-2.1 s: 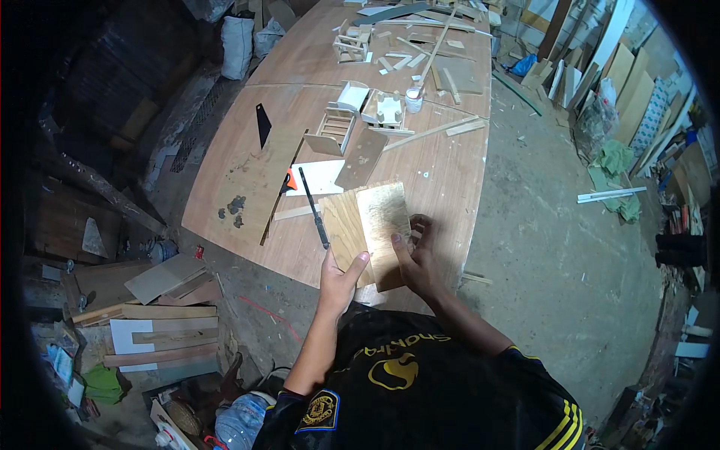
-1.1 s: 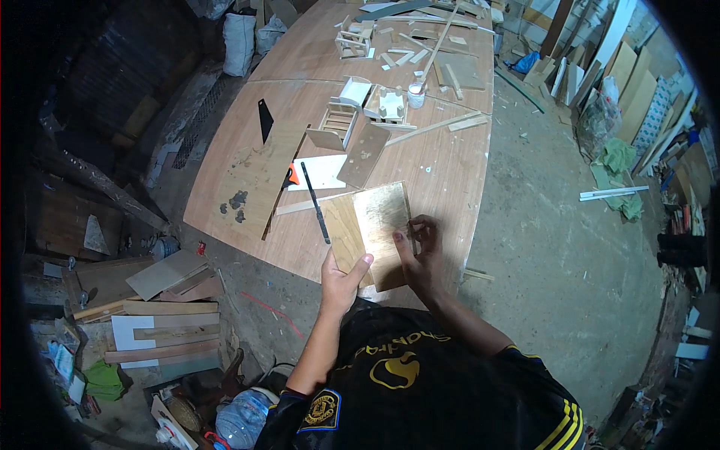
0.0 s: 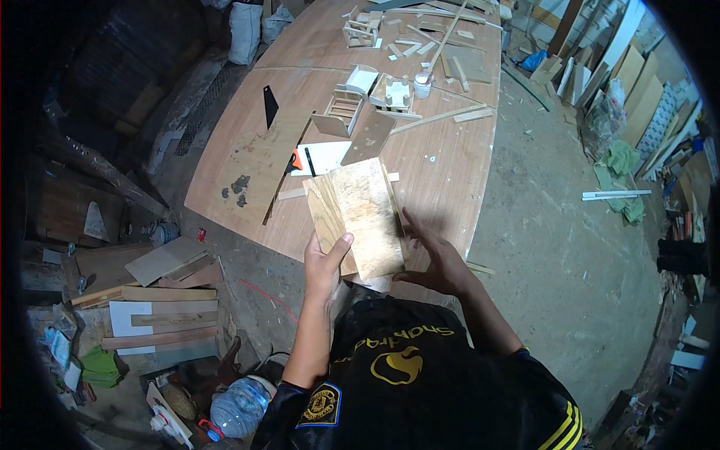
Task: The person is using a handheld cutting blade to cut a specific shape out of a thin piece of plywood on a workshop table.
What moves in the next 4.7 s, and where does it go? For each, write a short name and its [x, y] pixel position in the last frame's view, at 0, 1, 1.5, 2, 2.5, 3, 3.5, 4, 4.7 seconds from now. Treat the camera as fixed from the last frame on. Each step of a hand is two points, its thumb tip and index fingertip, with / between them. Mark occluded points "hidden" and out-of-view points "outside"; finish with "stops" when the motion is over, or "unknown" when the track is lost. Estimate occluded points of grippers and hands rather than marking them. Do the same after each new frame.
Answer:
square wood-grain plywood panel: [335, 214] [329, 209] [330, 213] [324, 218] [335, 221] [343, 215] [364, 204] [351, 210] [365, 215]
narrow pale plywood piece: [369, 218] [436, 218] [437, 221] [420, 251] [424, 253] [391, 227] [336, 233] [324, 232] [335, 231]
left hand: [347, 233]/[341, 217] [307, 228]/[312, 217] [308, 231]/[314, 221] [301, 243]/[311, 229] [304, 243]/[317, 227] [322, 239]/[328, 220] [321, 245]/[331, 223] [304, 243]/[319, 225] [305, 246]/[331, 225]
right hand: [395, 282]/[405, 207] [444, 224]/[439, 213] [433, 226]/[437, 209] [421, 255]/[427, 242] [433, 256]/[438, 241] [413, 232]/[412, 212] [363, 242]/[362, 215] [356, 285]/[345, 242] [375, 294]/[353, 263]

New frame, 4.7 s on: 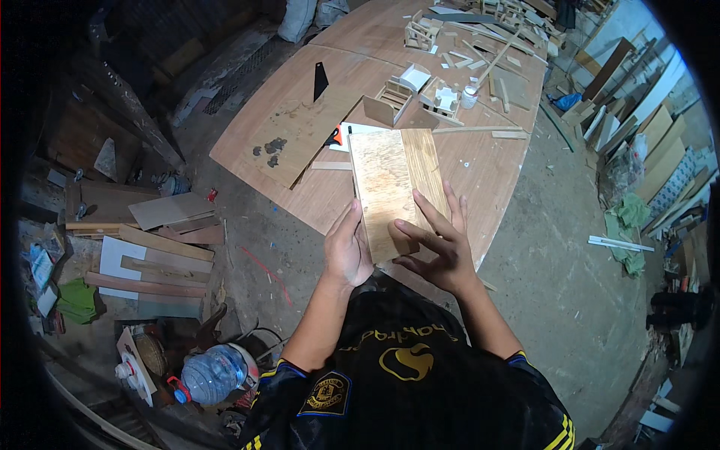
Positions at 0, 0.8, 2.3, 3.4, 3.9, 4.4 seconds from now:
square wood-grain plywood panel: [416, 186] [422, 181] [383, 173] [390, 199] [426, 188] [426, 193]
narrow pale plywood piece: [384, 195] [386, 196] [360, 203] [291, 156] [281, 170] [288, 155]
hacksaw blade with wrapped handle: [350, 137] [350, 137] [350, 137] [350, 137] [350, 137] [345, 152]
left hand: [354, 201]/[380, 190] [366, 215]/[383, 192] [355, 197]/[360, 199] [285, 152]/[287, 146] [275, 168]/[279, 165] [282, 149]/[280, 144]
right hand: [404, 267]/[397, 228] [402, 264]/[398, 237] [407, 188]/[408, 182] [405, 214]/[405, 214] [410, 198]/[424, 196] [366, 208]/[378, 197]

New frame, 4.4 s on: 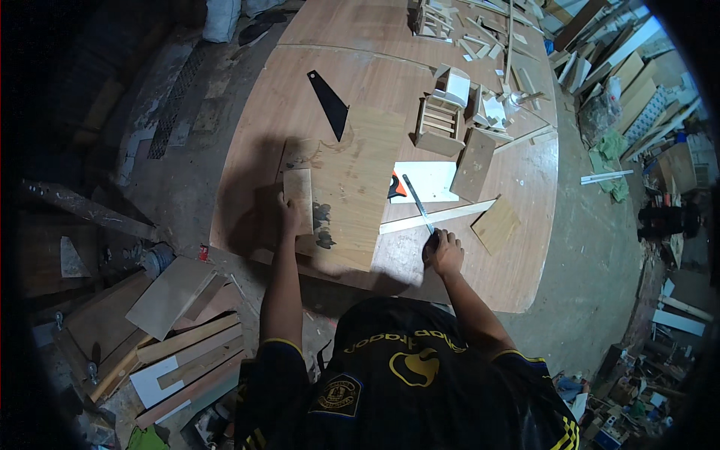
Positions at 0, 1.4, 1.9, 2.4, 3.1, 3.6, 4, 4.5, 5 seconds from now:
square wood-grain plywood panel: [496, 224] [496, 224] [496, 224] [496, 224] [496, 224] [496, 224] [496, 224] [503, 210] [429, 203]
narrow pale plywood piece: [298, 201] [304, 220] [342, 216] [462, 270] [458, 263] [433, 266] [459, 233] [475, 225] [396, 231]
hacksaw blade with wrapped handle: [423, 214] [396, 206] [524, 256] [584, 341] [573, 316] [589, 305] [597, 325] [597, 324] [580, 291]
large stained notched plywood sheet: [343, 189] [358, 201] [441, 208] [548, 293] [542, 293] [536, 283] [551, 290] [554, 286] [533, 267]
left hand: [289, 198]/[280, 190] [316, 222]/[289, 221] [349, 214]/[313, 202] [468, 270]/[445, 247] [468, 266]/[446, 243] [444, 267]/[420, 245] [465, 227]/[458, 226] [478, 214]/[478, 219] [394, 221]/[397, 217]
right hand: [431, 247]/[438, 230] [394, 242]/[407, 242] [460, 257]/[472, 273] [532, 325]/[534, 339] [531, 309]/[533, 319] [548, 305]/[552, 313] [559, 322]/[560, 333] [556, 321]/[556, 332] [536, 292]/[540, 303]

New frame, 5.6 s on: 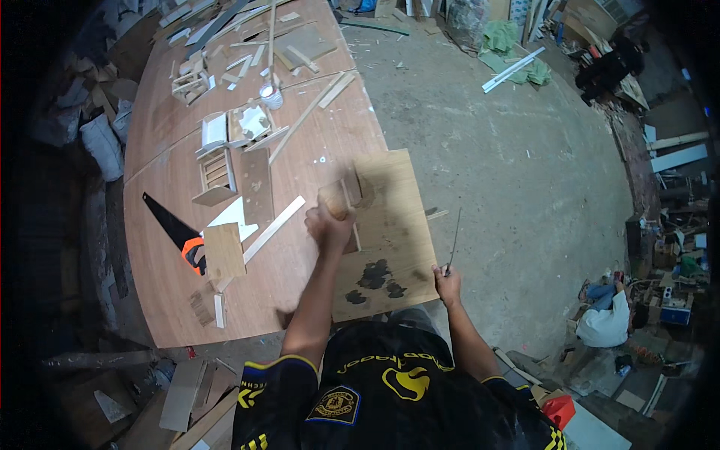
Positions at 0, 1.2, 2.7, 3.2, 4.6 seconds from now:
narrow pale plywood piece: [340, 211] [375, 182] [388, 178] stops
hacksaw blade with wrapped handle: [453, 247] [450, 259] [427, 256] [428, 257] [426, 192]
left hand: [349, 211]/[320, 193] [387, 185]/[376, 164] [401, 175]/[383, 157] stops
right hand: [434, 266]/[443, 276] [434, 274]/[446, 279] [426, 278]/[432, 279] [429, 279]/[431, 277] [407, 203]/[417, 207]

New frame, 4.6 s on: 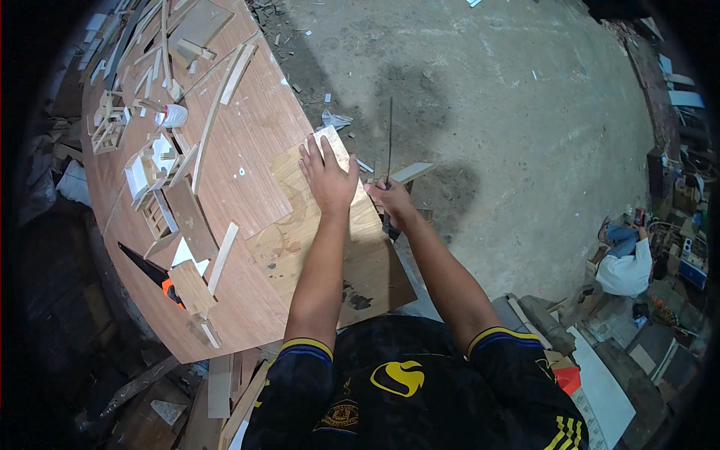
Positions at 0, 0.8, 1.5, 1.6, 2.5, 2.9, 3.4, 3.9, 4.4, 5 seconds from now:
narrow pale plywood piece: [340, 163] [339, 165] [330, 171] [330, 171] [329, 170] [329, 176] [351, 166] [350, 162] stops
hacksaw blade with wrapped handle: [389, 166] [398, 166] [397, 174] [399, 174] [354, 135] [359, 131] [386, 123] [340, 149] [342, 140] [339, 138]
large stained notched plywood sheet: [335, 240] [335, 240] [322, 244] [322, 244] [311, 233] stops
right hand: [365, 187]/[381, 188] [366, 186]/[384, 187] [368, 186]/[381, 191] [370, 187]/[383, 191] [333, 176]/[357, 159] [337, 175]/[357, 163] [356, 165]/[380, 158] [352, 182]/[367, 162] [350, 185]/[366, 157] [351, 181]/[364, 153]

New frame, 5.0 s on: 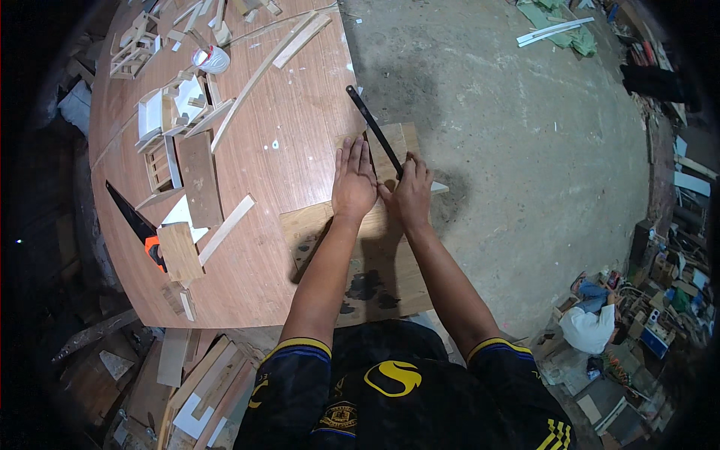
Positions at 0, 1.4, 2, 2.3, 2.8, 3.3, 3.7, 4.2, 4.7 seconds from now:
narrow pale plywood piece: [388, 163] [388, 163] [389, 162] [389, 161] [389, 161] [389, 161] [390, 160] [385, 128] [294, 79]
hacksaw blade with wrapped handle: [382, 141] [384, 134] [385, 131] [386, 131] [386, 130] [386, 130] [386, 130] [386, 95] [276, 63]
right hand: [381, 186]/[403, 163] [380, 184]/[404, 160] [379, 178]/[405, 158] [378, 175]/[406, 158] [382, 177]/[404, 160] [381, 178]/[404, 160] [382, 177]/[405, 160] [379, 144]/[401, 120] [302, 86]/[309, 72]

